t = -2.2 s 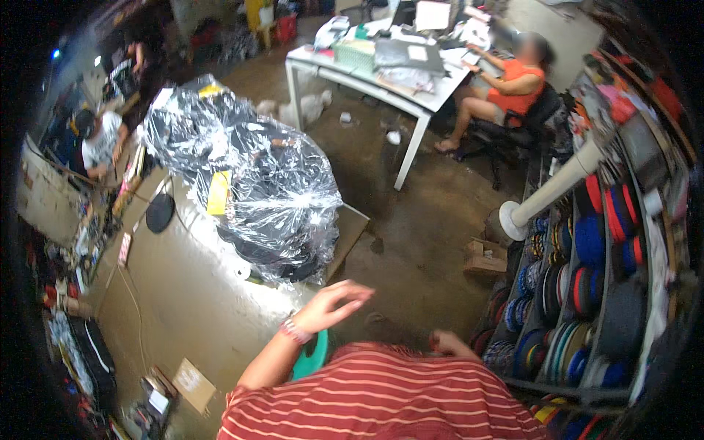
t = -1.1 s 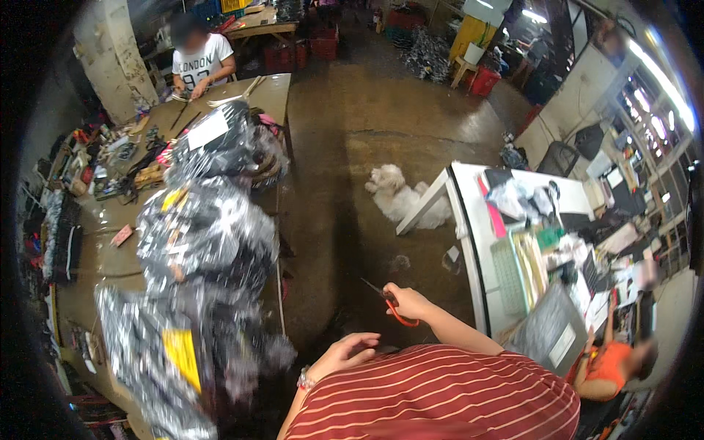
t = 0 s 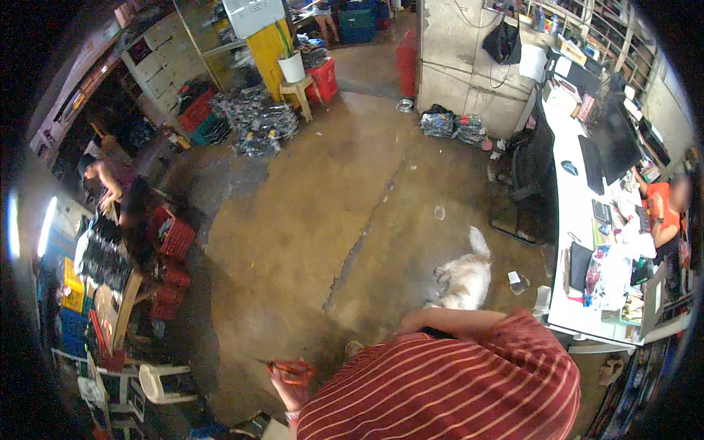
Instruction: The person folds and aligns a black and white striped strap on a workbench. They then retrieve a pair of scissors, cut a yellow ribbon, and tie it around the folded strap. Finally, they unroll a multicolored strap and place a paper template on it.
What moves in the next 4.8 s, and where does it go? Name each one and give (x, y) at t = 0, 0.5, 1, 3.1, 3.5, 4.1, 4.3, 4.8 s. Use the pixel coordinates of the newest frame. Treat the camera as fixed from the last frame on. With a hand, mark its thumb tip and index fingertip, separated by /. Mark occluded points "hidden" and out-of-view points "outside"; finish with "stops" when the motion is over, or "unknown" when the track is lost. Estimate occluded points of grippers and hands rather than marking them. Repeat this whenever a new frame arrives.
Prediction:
red-handled scissors: (286, 370) (300, 116) (306, 62) (413, 15) (422, 8) (430, 5) (436, 5) outside
left hand: (271, 368)/(279, 359) (287, 116)/(301, 112) (308, 66)/(306, 51) unknown
right hand: (395, 336)/(397, 331) (420, 235)/(416, 241) (301, 67)/(300, 63) (413, 15)/(414, 15) (421, 8)/(423, 9) (429, 5)/(430, 6) (435, 5)/(436, 6) outside

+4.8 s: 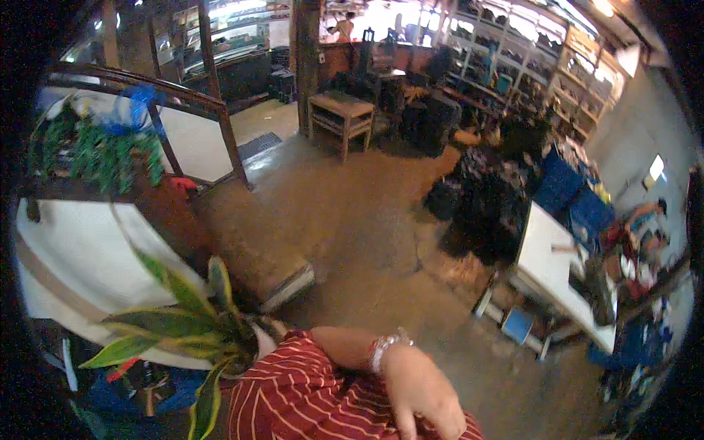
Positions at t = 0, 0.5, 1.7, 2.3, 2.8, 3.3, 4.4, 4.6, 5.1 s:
red-handled scissors: (385, 360) (406, 210) (286, 94) (251, 81) (245, 81) (235, 85) (209, 84) stops
left hand: outside (416, 165)/(426, 165) (290, 52)/(295, 52) (255, 47)/(257, 47) (223, 37)/(219, 34) unknown
right hand: (403, 369)/(407, 364) (401, 215)/(404, 214) (285, 95)/(285, 95) (253, 80)/(253, 81) (245, 83)/(245, 84) (234, 86)/(234, 87) (208, 83)/(207, 85) stops

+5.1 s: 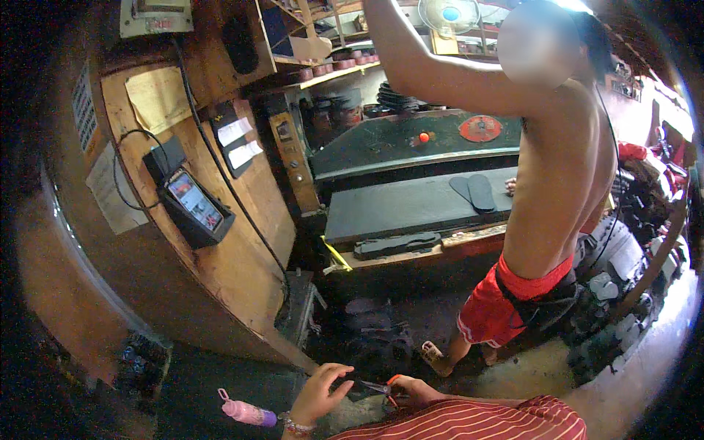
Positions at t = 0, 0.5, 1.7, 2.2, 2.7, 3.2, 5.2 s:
red-handled scissors: (386, 388) (394, 367) (404, 373) (451, 363) (449, 366) (315, 179) outside
yellow ribbon: hidden hidden hidden hidden (437, 141) (312, 275) hidden
left hand: (352, 384)/(350, 368) (295, 282)/(292, 269) (506, 190)/(455, 186) (531, 11)/(539, 39) outside/(451, 19) (355, 399)/(368, 394) unknown
right hand: (389, 399)/(383, 386) (399, 379)/(390, 367) (402, 383)/(395, 373) (443, 374)/(446, 357) (444, 373)/(443, 360) (295, 190)/(285, 205) outside

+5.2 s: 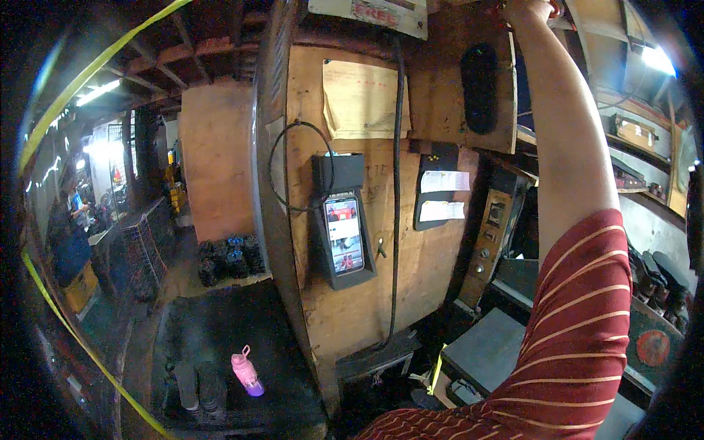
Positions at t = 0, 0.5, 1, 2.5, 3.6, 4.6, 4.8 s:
red-handled scissors: (532, 9) (434, 29) (201, 187) hidden hidden hidden hidden
right hand: outside (505, 3)/outside (134, 180)/(154, 165) unknown

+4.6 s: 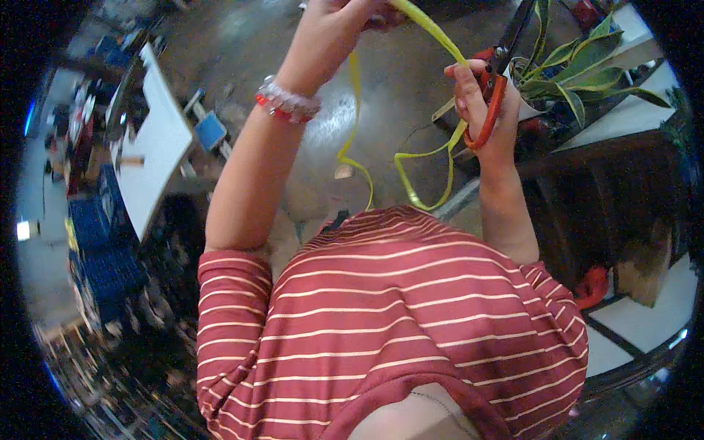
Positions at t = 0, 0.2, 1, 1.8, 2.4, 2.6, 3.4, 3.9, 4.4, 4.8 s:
red-handled scissors: (492, 82) (464, 3) outside outside hidden hidden hidden hidden hidden hidden
yellow ribbon: (424, 24) (420, 3) outside hidden hidden hidden hidden hidden hidden hidden
left hand: outside/(390, 0) outside outside unknown
right hand: (449, 55)/(444, 60) outside outside outside unknown

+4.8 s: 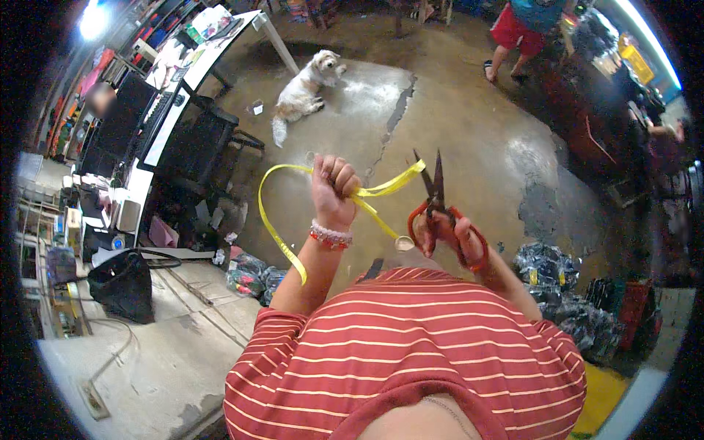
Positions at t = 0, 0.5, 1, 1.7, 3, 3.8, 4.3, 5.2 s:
red-handled scissors: (440, 214) outside outside outside outside outside outside outside
yellow ribbon: (347, 189) (354, 26) outside outside (214, 1) outside outside outside
left hand: (314, 149)/(322, 173) (335, 11)/(339, 19) outside outside (214, 16)/(215, 19) outside outside outside
right hand: (478, 222)/(426, 234) outside/(394, 26) outside outside outside outside outside outside

